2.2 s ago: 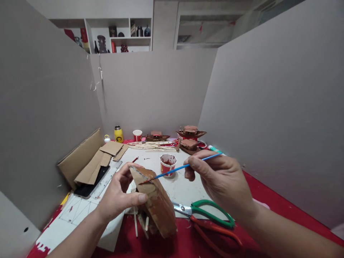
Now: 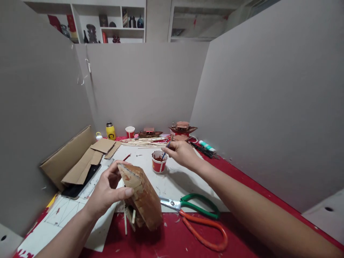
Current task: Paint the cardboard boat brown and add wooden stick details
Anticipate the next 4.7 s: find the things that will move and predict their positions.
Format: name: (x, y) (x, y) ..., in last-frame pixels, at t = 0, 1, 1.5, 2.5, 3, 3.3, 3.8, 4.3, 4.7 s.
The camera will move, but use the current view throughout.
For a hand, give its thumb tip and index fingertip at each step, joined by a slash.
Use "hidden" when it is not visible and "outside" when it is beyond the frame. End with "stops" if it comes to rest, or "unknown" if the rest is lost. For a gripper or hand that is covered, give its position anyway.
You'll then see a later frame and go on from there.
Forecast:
brown cardboard boat: (141, 196) (142, 198) (143, 203) (145, 208) (144, 208) (145, 211) (145, 207) stops
thin blue paintbrush: (167, 149) (176, 147) (185, 150) (164, 157) (169, 167) (162, 160) (167, 164) (172, 166) (170, 163)
left hand: (132, 192)/(130, 169) (130, 191)/(130, 170) (134, 196)/(133, 173) (137, 203)/(135, 176) (137, 204)/(136, 178) (138, 204)/(136, 177) (139, 202)/(137, 178) (137, 202)/(136, 177) (136, 203)/(135, 176)
right hand: (162, 148)/(170, 155) (176, 143)/(177, 149) (198, 142)/(195, 148) (173, 149)/(170, 154) (174, 159)/(171, 165) (168, 154)/(165, 160) (172, 160)/(169, 165) (177, 160)/(174, 166) (177, 157)/(174, 162)

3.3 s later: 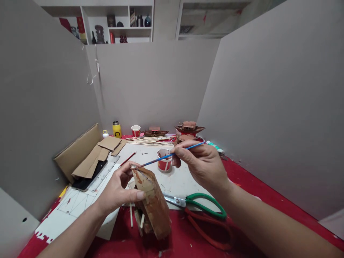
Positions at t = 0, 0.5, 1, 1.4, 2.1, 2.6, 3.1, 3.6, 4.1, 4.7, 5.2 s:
brown cardboard boat: (152, 203) (152, 200) (151, 200) (152, 200) (152, 198) (152, 202) (153, 204) (152, 200) (152, 200) (147, 195) (148, 195)
thin blue paintbrush: (170, 156) (175, 160) (180, 161) (178, 159) (174, 160) (167, 155) (173, 149) (178, 157) (178, 157) (174, 146) (175, 145)
left hand: (145, 196)/(143, 172) (146, 194)/(144, 173) (145, 195)/(143, 171) (144, 195)/(142, 171) (145, 194)/(143, 170) (146, 199)/(144, 173) (144, 202)/(145, 173) (143, 196)/(141, 170) (142, 194)/(141, 169) (137, 178)/(138, 164) (137, 179)/(138, 166)
right hand: (176, 150)/(173, 156) (180, 155)/(177, 160) (185, 156)/(182, 162) (185, 153)/(182, 158) (178, 149)/(179, 158) (172, 145)/(172, 153) (180, 141)/(179, 149) (187, 149)/(184, 157) (184, 149)/(183, 157) (173, 140)/(173, 145) (174, 142)/(176, 149)

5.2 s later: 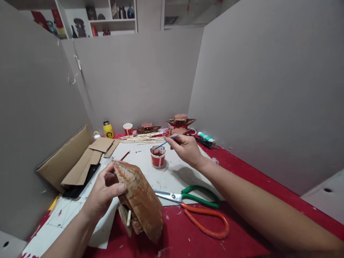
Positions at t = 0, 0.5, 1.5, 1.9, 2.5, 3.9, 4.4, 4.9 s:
brown cardboard boat: (140, 201) (141, 202) (140, 200) (139, 201) (139, 200) (127, 183) (136, 176) (143, 195)
thin blue paintbrush: (166, 142) (185, 147) (167, 157) (163, 163) (158, 159) (179, 150) (180, 152) (182, 149)
left hand: (127, 185)/(128, 169) (131, 190)/(131, 170) (133, 196)/(130, 172) (134, 195)/(131, 171) (135, 195)/(132, 172) (105, 160)/(108, 155) (117, 155)/(116, 151) (126, 163)/(128, 151)
right hand: (165, 139)/(168, 145) (192, 138)/(191, 150) (169, 151)/(170, 158) (167, 156)/(167, 162) (162, 155)/(162, 161) (175, 176)/(174, 145) (178, 175)/(173, 145) (185, 165)/(176, 146)

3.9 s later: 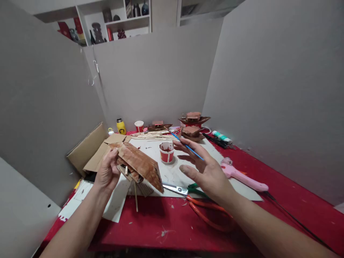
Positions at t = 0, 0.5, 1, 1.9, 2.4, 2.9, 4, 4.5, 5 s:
brown cardboard boat: (137, 169) (144, 164) (150, 178) (156, 167) (153, 180) (150, 179) (145, 182) (147, 182) (150, 183)
thin blue paintbrush: (184, 143) (185, 145) (187, 143) (198, 141) (196, 151) (180, 152) (179, 156) stops
left hand: (120, 148)/(121, 145) (129, 145)/(128, 143) (136, 150)/(138, 143) (160, 166)/(148, 132) (145, 173)/(136, 131) (140, 169)/(137, 134) (140, 167)/(139, 140) (142, 167)/(140, 142) (148, 169)/(142, 144)
right hand: (179, 165)/(180, 139) (181, 164)/(180, 140) (188, 156)/(183, 140) (194, 152)/(192, 136) (212, 144)/(198, 147) (191, 143)/(182, 151) (188, 147)/(179, 155) (185, 148)/(178, 154) (181, 151)/(175, 157)

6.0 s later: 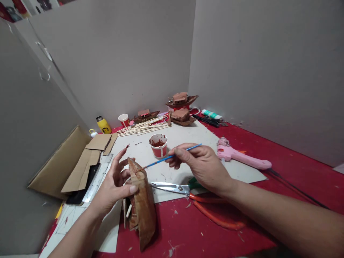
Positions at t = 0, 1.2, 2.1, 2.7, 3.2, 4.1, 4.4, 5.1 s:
brown cardboard boat: (141, 203) (129, 203) (130, 208) (127, 206) (127, 205) (128, 204) (127, 204) (125, 205)
thin blue paintbrush: (170, 158) (173, 131) (157, 159) (156, 160) (158, 159) (163, 162) (166, 166) (177, 143)
left hand: (137, 186)/(127, 149) (118, 174)/(113, 147) (125, 189)/(113, 147) (120, 183)/(113, 147) (120, 182)/(115, 147) (120, 178)/(116, 147) (118, 178)/(117, 147) (117, 176)/(117, 147)
right hand: (173, 149)/(169, 158) (174, 128)/(176, 128) (163, 145)/(164, 149) (163, 150)/(162, 152) (164, 151)/(162, 155) (173, 160)/(167, 160) (177, 165)/(170, 166) (184, 138)/(179, 139)

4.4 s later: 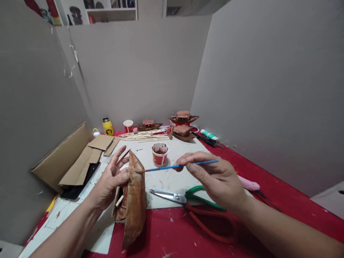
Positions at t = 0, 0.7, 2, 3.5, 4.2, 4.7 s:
thin blue paintbrush: (177, 166) (188, 149) (170, 142) (177, 164) (176, 170) (180, 169)
right hand: (188, 166)/(182, 166) (195, 145)/(189, 146) (169, 140)/(168, 145) (189, 158)/(183, 161) (185, 166)/(178, 167) (191, 165)/(185, 167)

